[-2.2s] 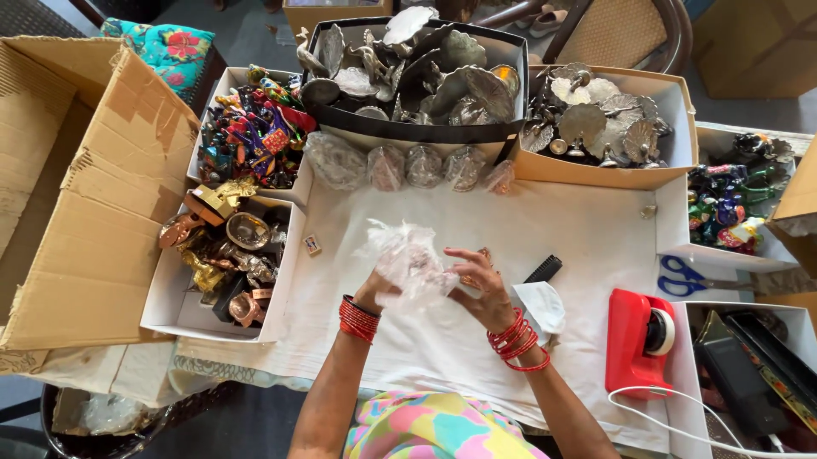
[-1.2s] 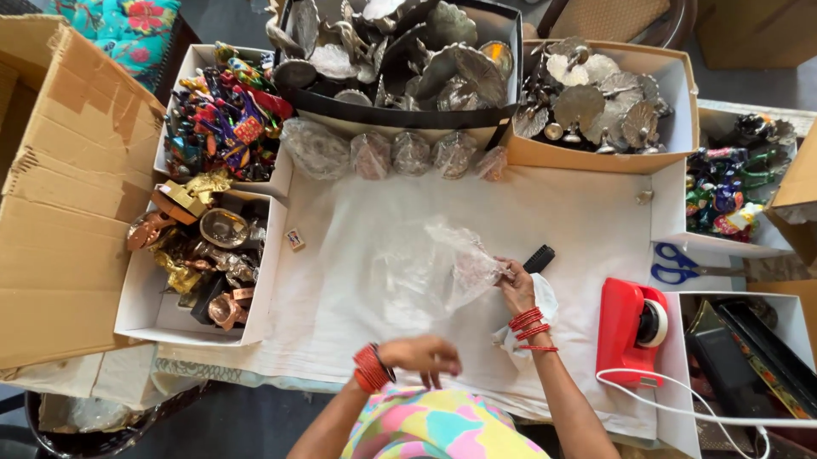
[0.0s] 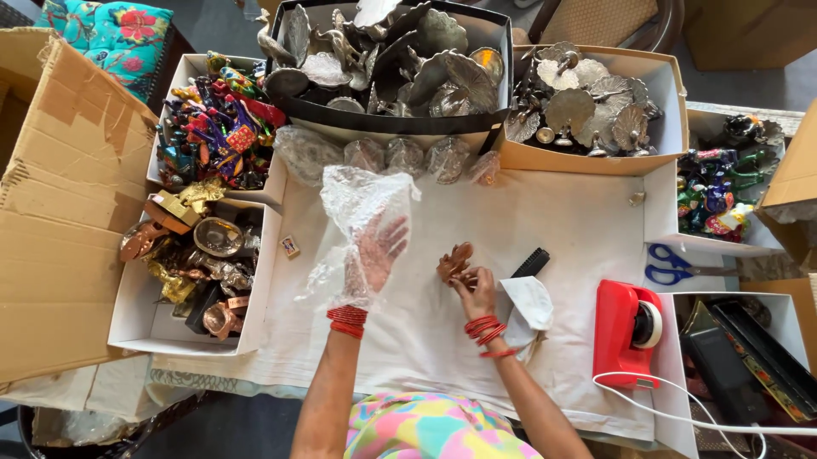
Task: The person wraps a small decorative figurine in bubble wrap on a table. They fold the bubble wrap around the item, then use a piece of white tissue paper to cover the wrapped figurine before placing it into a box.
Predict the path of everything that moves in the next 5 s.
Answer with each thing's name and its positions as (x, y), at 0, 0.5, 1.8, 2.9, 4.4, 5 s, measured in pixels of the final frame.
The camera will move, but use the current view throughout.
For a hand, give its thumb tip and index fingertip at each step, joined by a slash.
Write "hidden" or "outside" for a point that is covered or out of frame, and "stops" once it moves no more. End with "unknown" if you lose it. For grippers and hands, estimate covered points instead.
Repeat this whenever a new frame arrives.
clear bubble wrap sheet: (360, 229) (383, 234) (451, 249) stops
left hand: (360, 227)/(387, 210) (385, 233)/(420, 223) (437, 296)/(449, 291) (425, 300)/(438, 289) (435, 286)/(456, 255) (436, 308)/(404, 256)
right hand: (456, 277)/(465, 274) (469, 280)/(468, 265) (496, 291)/(504, 262) (485, 303)/(477, 295) (452, 297)/(471, 263) (456, 305)/(473, 259)

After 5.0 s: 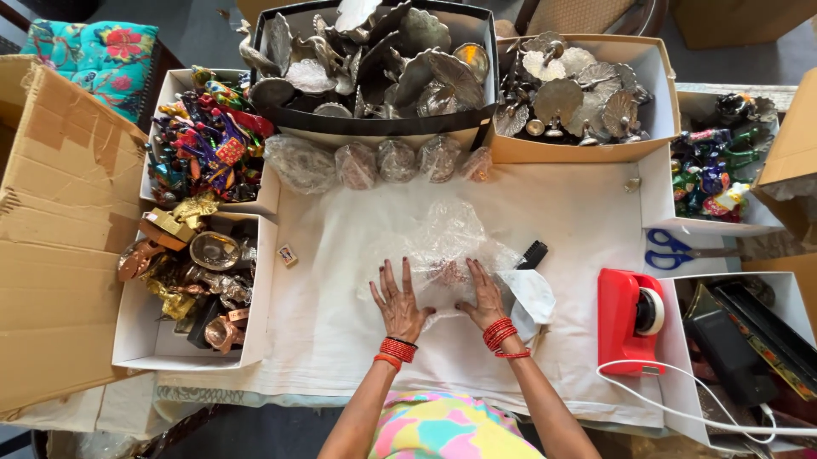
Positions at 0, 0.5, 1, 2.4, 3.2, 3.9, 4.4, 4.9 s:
clear bubble wrap sheet: (444, 250) (449, 250) (449, 249) (434, 241) (476, 230) (454, 253) (451, 246) (445, 240)
small copper figurine: (447, 272) (447, 272) (447, 272) (464, 266) (494, 293) (493, 289) (490, 291) (473, 268)
left hand: (436, 310)/(400, 259) (434, 286)/(451, 251) (428, 309)/(428, 280) (445, 276)/(438, 266) (453, 290)/(446, 270) (459, 295)/(448, 285) (464, 284)/(472, 295) (442, 281)/(453, 278)
right hand: (456, 305)/(470, 258) (454, 303)/(463, 257) (452, 304)/(462, 253) (477, 278)/(477, 268) (515, 312)/(502, 281) (504, 303)/(506, 275) (495, 304)/(496, 277) (477, 316)/(489, 288)

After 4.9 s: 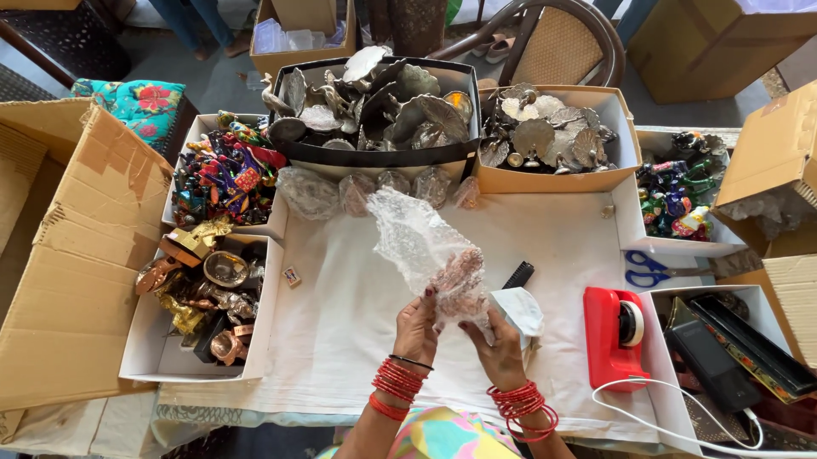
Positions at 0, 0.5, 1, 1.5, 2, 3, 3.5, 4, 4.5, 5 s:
clear bubble wrap sheet: (431, 258) (440, 272) (393, 305) (406, 314) (415, 322) (433, 378) (425, 355) (430, 328) (438, 329) (450, 327)
small copper figurine: (457, 283) (459, 320) (416, 340) (436, 344) (444, 358) (432, 393) (420, 360) (422, 330) (432, 333) (444, 334)
left hand: (429, 294)/(440, 293) (438, 312)/(457, 302) (404, 321)/(424, 316) (423, 325)/(443, 321) (432, 340)/(454, 340) (427, 365)/(441, 371) (413, 339)/(435, 339) (422, 320)/(440, 323) (423, 319)/(437, 313) (415, 322)/(441, 296)
right hand: (462, 327)/(472, 301) (490, 339)/(481, 318) (444, 372)/(446, 341) (463, 346)/(469, 331) (464, 355)/(468, 334) (449, 366)/(423, 359) (455, 358)/(438, 333) (451, 348)/(454, 317) (453, 340)/(458, 319) (475, 330)/(468, 306)

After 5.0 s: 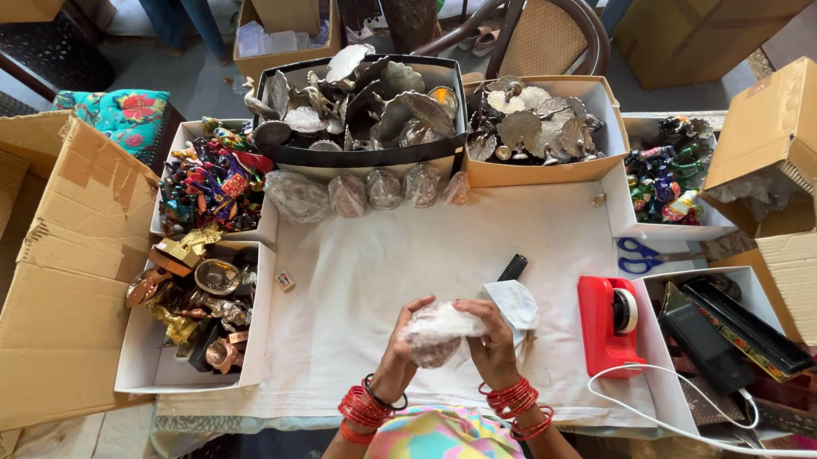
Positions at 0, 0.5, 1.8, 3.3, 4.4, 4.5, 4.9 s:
clear bubble wrap sheet: (439, 330) (421, 323) (435, 318) (442, 335) (442, 313) (450, 316) (445, 343)
small copper figurine: (434, 337) (411, 326) (427, 321) (434, 337) (439, 313) (446, 315) (444, 343)
left hand: (402, 328)/(430, 299) (406, 308)/(417, 301) (427, 310)/(439, 304) (434, 320)/(448, 319) (432, 328)/(425, 305) (458, 356)/(413, 303) (446, 357)/(439, 311)
right hand: (465, 331)/(457, 308) (454, 339)/(460, 326) (473, 327)/(464, 322) (472, 353)/(466, 307) (451, 333)/(457, 314) (461, 329)/(464, 311) (451, 345)/(452, 331)

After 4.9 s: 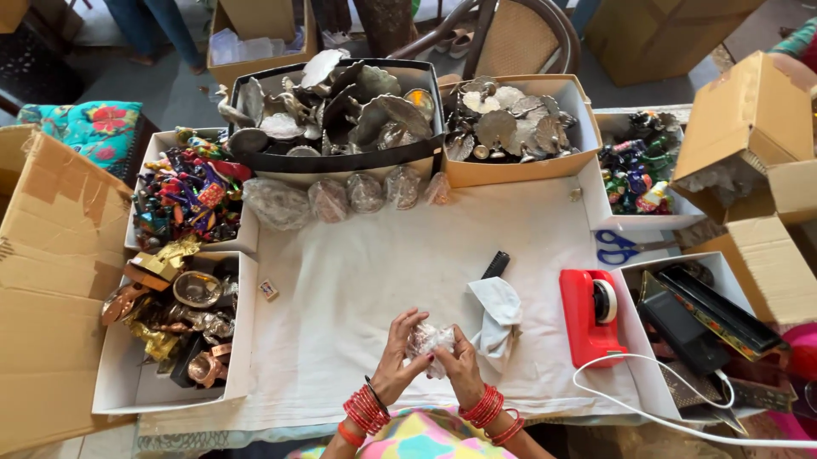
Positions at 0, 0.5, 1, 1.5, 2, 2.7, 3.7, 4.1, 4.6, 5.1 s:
clear bubble wrap sheet: (431, 344) (416, 358) (425, 359) (429, 356) (416, 349) (412, 348) (413, 348) (409, 351) (418, 374) (435, 399)
small copper figurine: (430, 344) (413, 357) (424, 359) (429, 358) (410, 349) (409, 350) (407, 351) (404, 355) (415, 377) (435, 404)
left hand: (433, 358)/(424, 312) (411, 361)/(408, 339) (413, 368)/(412, 339) (429, 373)/(414, 339) (425, 384)/(414, 338) (425, 364)/(414, 332) (430, 363)/(407, 335) (429, 364)/(404, 333) (437, 394)/(405, 349) (445, 438)/(440, 376)
right hand: (438, 346)/(438, 332) (426, 378)/(420, 358) (422, 377)/(416, 356) (417, 369)/(426, 356) (437, 358)/(440, 327) (440, 361)/(434, 333) (449, 352)/(446, 320) (445, 355)/(443, 333) (452, 359)/(447, 358) (453, 400)/(430, 366)

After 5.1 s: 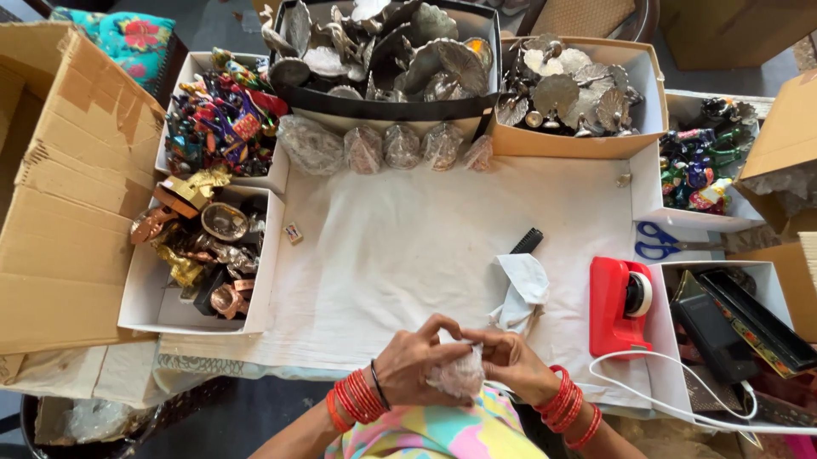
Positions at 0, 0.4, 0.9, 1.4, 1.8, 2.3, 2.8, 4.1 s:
clear bubble wrap sheet: (457, 367) (460, 364) (462, 289) (462, 298) (463, 293) (453, 287) (446, 287) (475, 292)
small copper figurine: (457, 372) (459, 372) (461, 289) (458, 298) (461, 292) (450, 287) (442, 290) (473, 292)
left hand: (465, 407)/(467, 346) (459, 397)/(475, 362) (467, 313)/(457, 269) (479, 334)/(456, 279) (464, 307)/(459, 282) (455, 304)/(445, 282) (467, 316)/(433, 292) (475, 311)/(471, 295)
right hand: (475, 371)/(454, 334) (471, 379)/(457, 355) (482, 319)/(483, 308) (473, 333)/(484, 296) (488, 326)/(507, 319) (475, 329)/(476, 313) (500, 326)/(486, 299) (499, 303)/(471, 312)

